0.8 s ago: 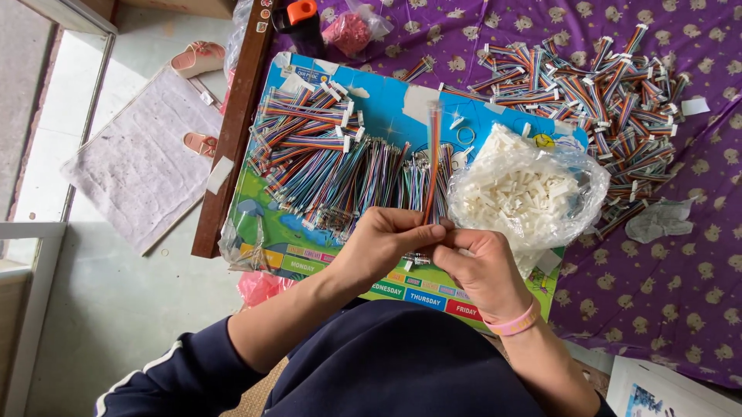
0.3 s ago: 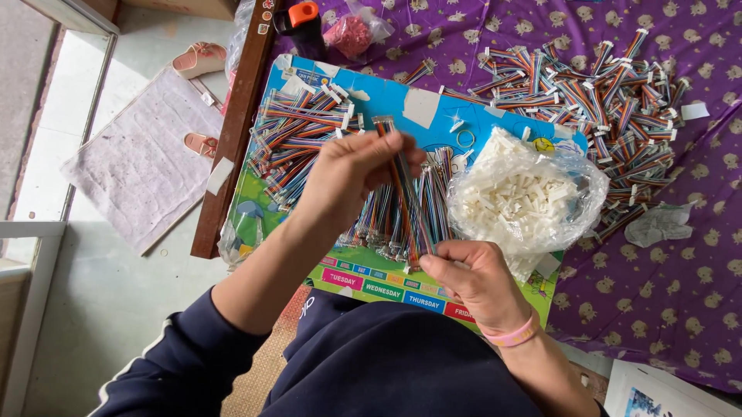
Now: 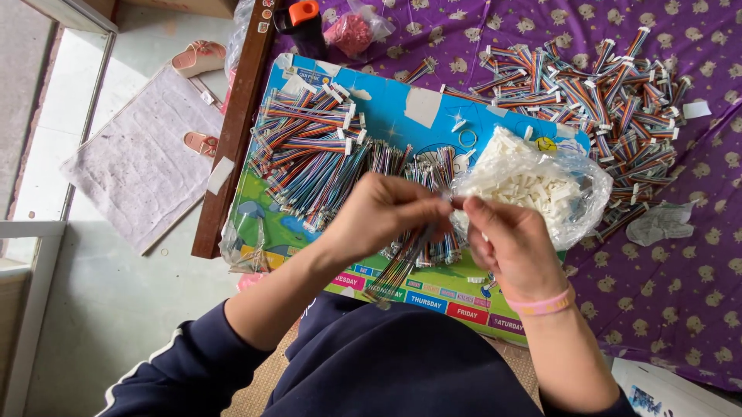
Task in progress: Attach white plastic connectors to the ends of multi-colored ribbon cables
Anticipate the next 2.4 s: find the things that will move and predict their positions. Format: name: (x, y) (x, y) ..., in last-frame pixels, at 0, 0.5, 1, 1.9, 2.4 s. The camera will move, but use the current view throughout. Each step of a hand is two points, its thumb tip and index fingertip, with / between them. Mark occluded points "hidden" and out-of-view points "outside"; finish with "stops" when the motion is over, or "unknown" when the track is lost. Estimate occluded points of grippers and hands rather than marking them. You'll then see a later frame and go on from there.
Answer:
multi-colored ribbon cable: (408, 253) (395, 270) (385, 252) (382, 270) (368, 254)
handful of white plastic connectors: hidden hidden (468, 238) (477, 256) (482, 266)
left hand: (450, 206)/(447, 219) (450, 228)/(443, 242) (434, 218)/(433, 232) (437, 265)/(441, 269) (424, 253)/(423, 259)
right hand: (464, 200)/(459, 237) (454, 195)/(445, 216) (463, 198)/(429, 189) (443, 240)/(436, 235) (451, 241)/(435, 227)

